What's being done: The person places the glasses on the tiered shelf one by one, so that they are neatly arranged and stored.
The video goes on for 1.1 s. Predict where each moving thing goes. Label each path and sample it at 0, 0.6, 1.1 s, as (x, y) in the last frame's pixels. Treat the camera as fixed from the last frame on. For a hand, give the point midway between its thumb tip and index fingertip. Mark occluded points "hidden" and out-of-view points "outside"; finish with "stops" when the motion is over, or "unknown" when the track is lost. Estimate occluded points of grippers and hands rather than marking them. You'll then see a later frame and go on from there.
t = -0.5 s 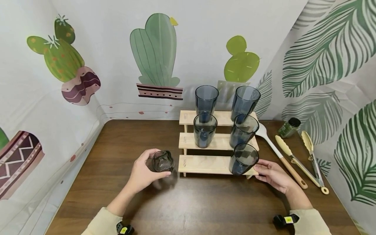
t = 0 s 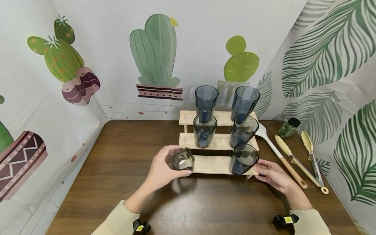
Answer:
small smoky faceted glass: (183, 160) (203, 160) (204, 160)
left hand: (186, 161) (206, 160) (207, 160)

